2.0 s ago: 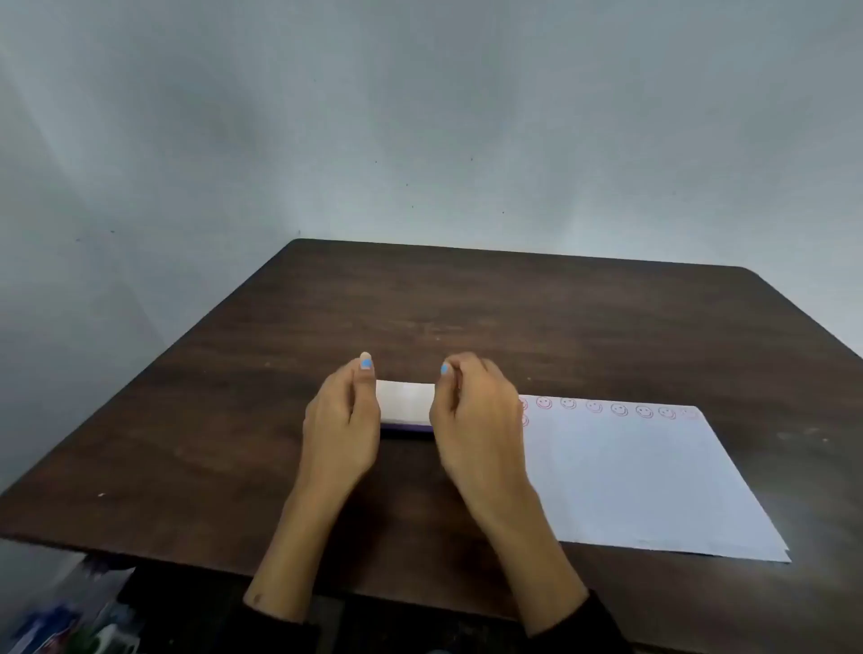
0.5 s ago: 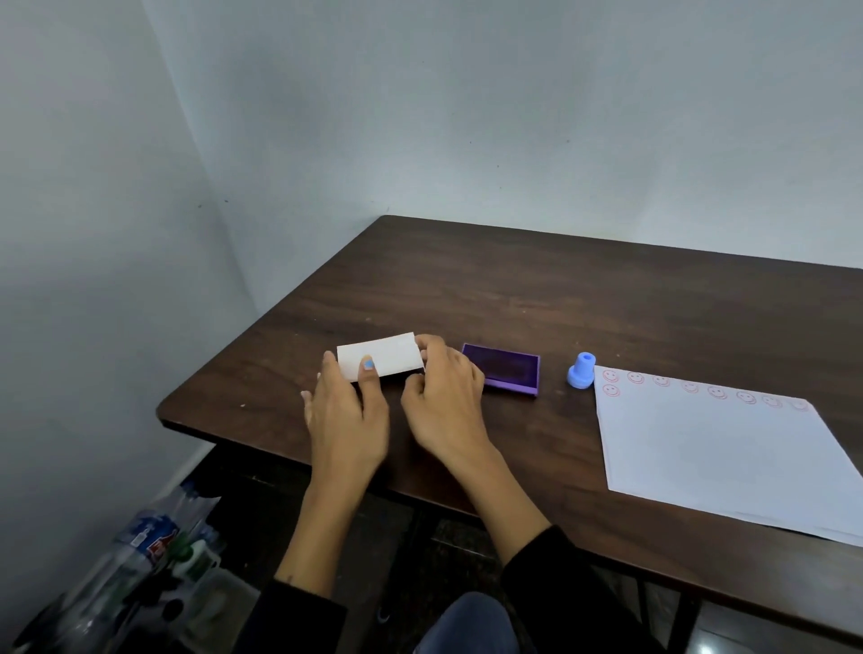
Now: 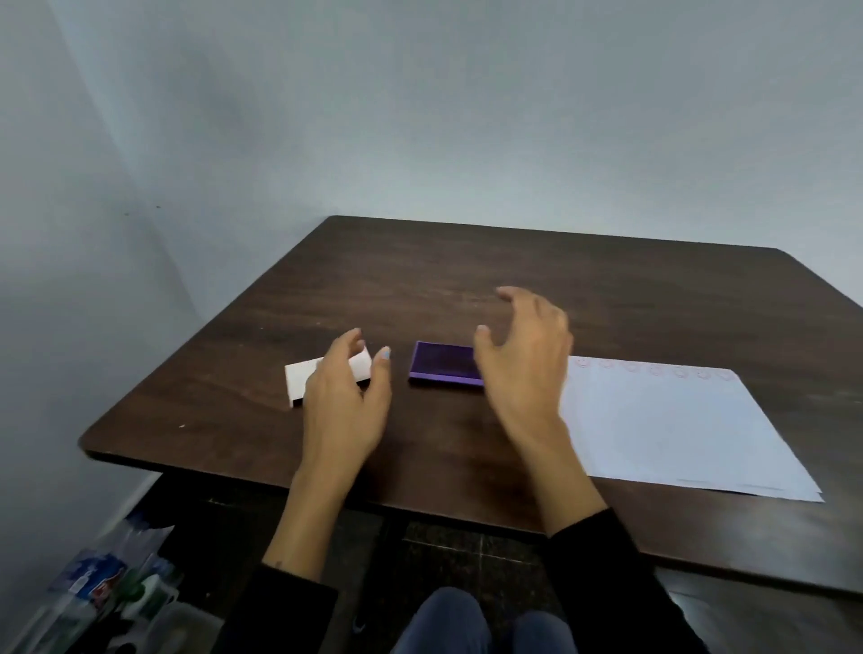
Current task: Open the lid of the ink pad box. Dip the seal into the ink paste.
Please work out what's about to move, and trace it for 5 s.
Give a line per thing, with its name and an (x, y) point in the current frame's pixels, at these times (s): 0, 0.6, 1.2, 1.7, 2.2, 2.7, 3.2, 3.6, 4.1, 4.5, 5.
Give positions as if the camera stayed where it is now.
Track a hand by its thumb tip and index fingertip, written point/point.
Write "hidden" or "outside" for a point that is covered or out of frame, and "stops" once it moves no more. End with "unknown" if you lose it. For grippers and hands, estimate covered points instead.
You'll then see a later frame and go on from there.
small blue stamp with red face: (531, 349) (526, 340) (526, 341) (526, 341) (580, 301) (589, 293) (471, 339) (467, 356) (468, 355) (468, 354) (473, 347)
round blue stamp cap: (525, 360) (518, 348) (515, 351) (515, 351) (537, 382) stops
left hand: (383, 349)/(355, 323) (519, 356)/(501, 324) (524, 359)/(513, 345) (524, 357)/(513, 352) (548, 389)/(533, 365) (495, 391)/(444, 308) (477, 391)/(434, 333) (476, 386)/(436, 339) (477, 385)/(437, 346) (472, 381)/(435, 343) (482, 384)/(447, 324)
right hand: (487, 325)/(502, 288) (526, 317)/(533, 320) (515, 334)/(529, 319) (525, 334)/(527, 310) (582, 299)/(583, 286) (587, 301)/(583, 281) (469, 335)/(470, 321) (464, 355)/(463, 340) (458, 353)/(468, 342) (464, 354)/(466, 339) (463, 344)/(473, 333)

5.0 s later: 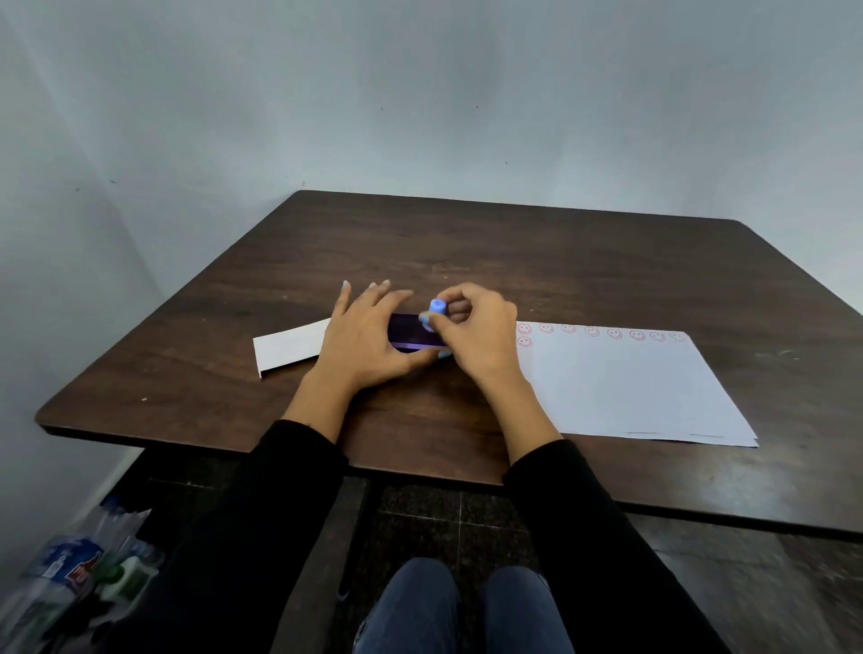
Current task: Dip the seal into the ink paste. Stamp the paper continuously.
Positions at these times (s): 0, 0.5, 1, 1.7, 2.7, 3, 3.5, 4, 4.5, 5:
small blue stamp with red face: (434, 314) (554, 278) (562, 295) (570, 309) (552, 331) stops
left hand: (444, 350)/(411, 294) (512, 362)/(503, 335) (536, 362)/(526, 306) (538, 373)/(534, 321) stops
right hand: (426, 312)/(436, 302) (561, 266)/(562, 266) (567, 281)/(558, 293) (575, 293)/(576, 304) (552, 318)/(565, 307) (547, 322)/(562, 311) (546, 325)/(559, 312) (543, 326)/(556, 315) (537, 329)/(551, 324) (535, 331)/(550, 329)

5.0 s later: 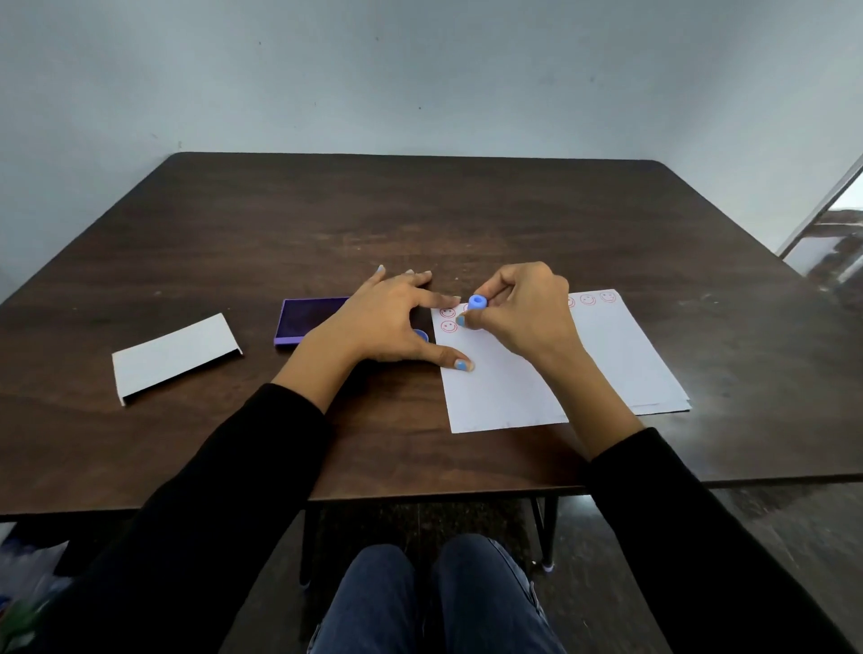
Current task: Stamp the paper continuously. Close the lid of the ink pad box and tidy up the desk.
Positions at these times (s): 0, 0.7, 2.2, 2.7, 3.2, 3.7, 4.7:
small blue stamp with red face: (476, 309) (477, 310) (754, 277) (742, 284) (722, 287) (708, 290) (497, 299)
round blue stamp cap: (421, 336) (421, 336) (421, 336) (403, 321) (373, 307) (360, 304) (381, 323)
left hand: (463, 360)/(459, 297) (464, 361)/(460, 296) (421, 355)/(415, 309) (409, 328)/(406, 308) (382, 316)/(377, 292) (371, 313)/(363, 286) (393, 337)/(385, 310)
right hand: (459, 306)/(476, 302) (462, 302)/(476, 296) (771, 257)/(754, 268) (757, 261)/(739, 274) (735, 264)/(716, 271) (718, 268)/(701, 273) (505, 294)/(498, 287)

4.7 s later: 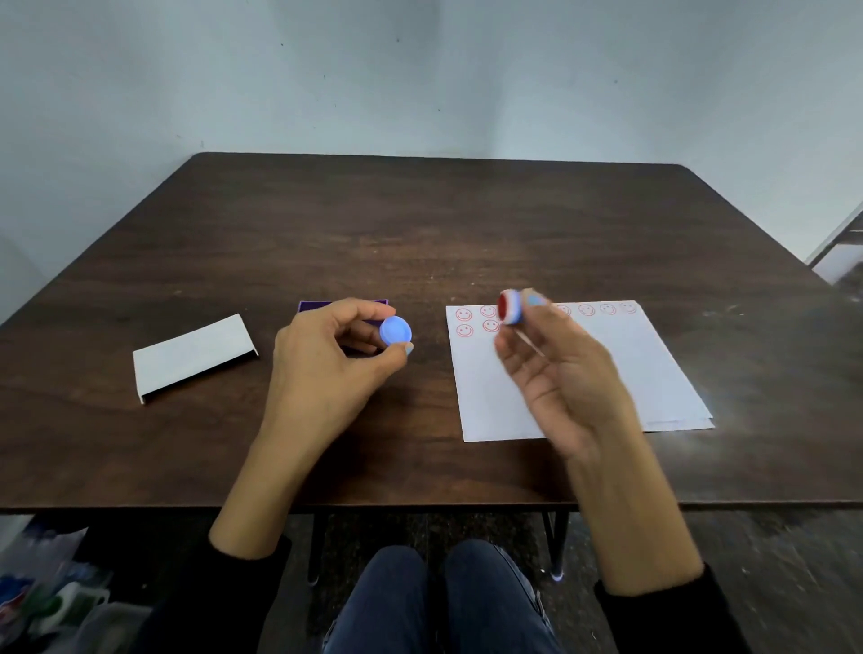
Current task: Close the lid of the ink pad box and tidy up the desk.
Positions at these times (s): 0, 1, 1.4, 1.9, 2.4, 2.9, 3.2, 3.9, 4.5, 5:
white ink pad lid: (194, 356) (194, 356) (194, 356) (194, 356) (194, 356) (194, 356) (190, 353) (340, 308) (342, 318) (339, 324)
small blue stamp with red face: (514, 307) (409, 340) (395, 339) (413, 331) (424, 337) stops
round blue stamp cap: (395, 330) (392, 349) (379, 349) (401, 344) (419, 352) stops
left hand: (407, 345)/(399, 316) (399, 364)/(396, 323) (401, 364)/(382, 324) (396, 362)/(376, 312) (316, 332)/(310, 294) (155, 328)/(107, 351) (154, 340)/(133, 359) (300, 336)/(292, 298) (322, 352)/(298, 315) (323, 351)/(300, 323)
right hand: (521, 303)/(514, 295) (399, 340)/(409, 315) (392, 343)/(394, 316) (408, 335)/(407, 309) (420, 337)/(412, 296) (240, 370)/(246, 329) (222, 379)/(236, 337) (343, 359)/(372, 308) (342, 362)/(377, 315) (341, 367)/(372, 324)

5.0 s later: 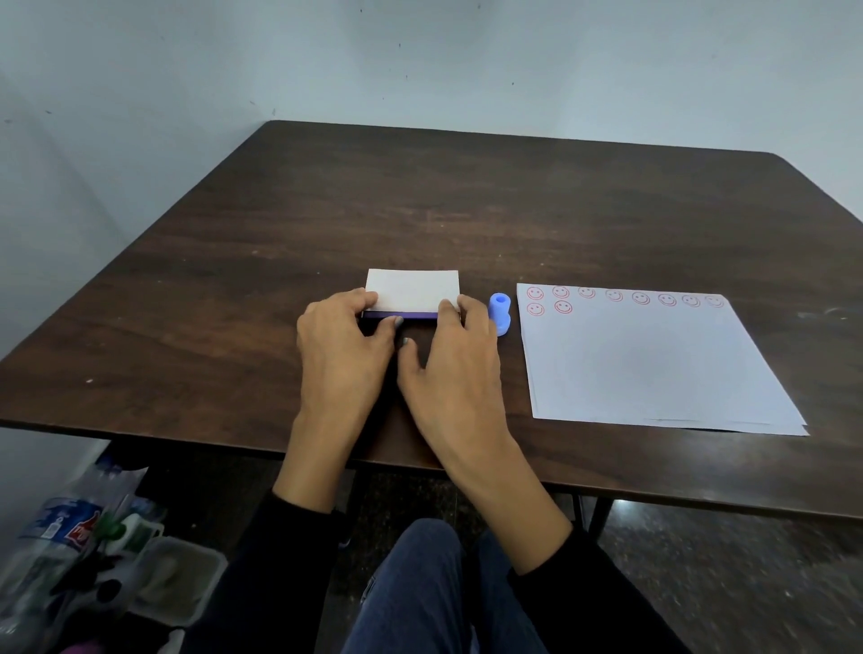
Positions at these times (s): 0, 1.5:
left hand: (395, 317)/(373, 288) (407, 324)/(394, 266)
right hand: (413, 333)/(444, 294) (560, 331)/(591, 296)

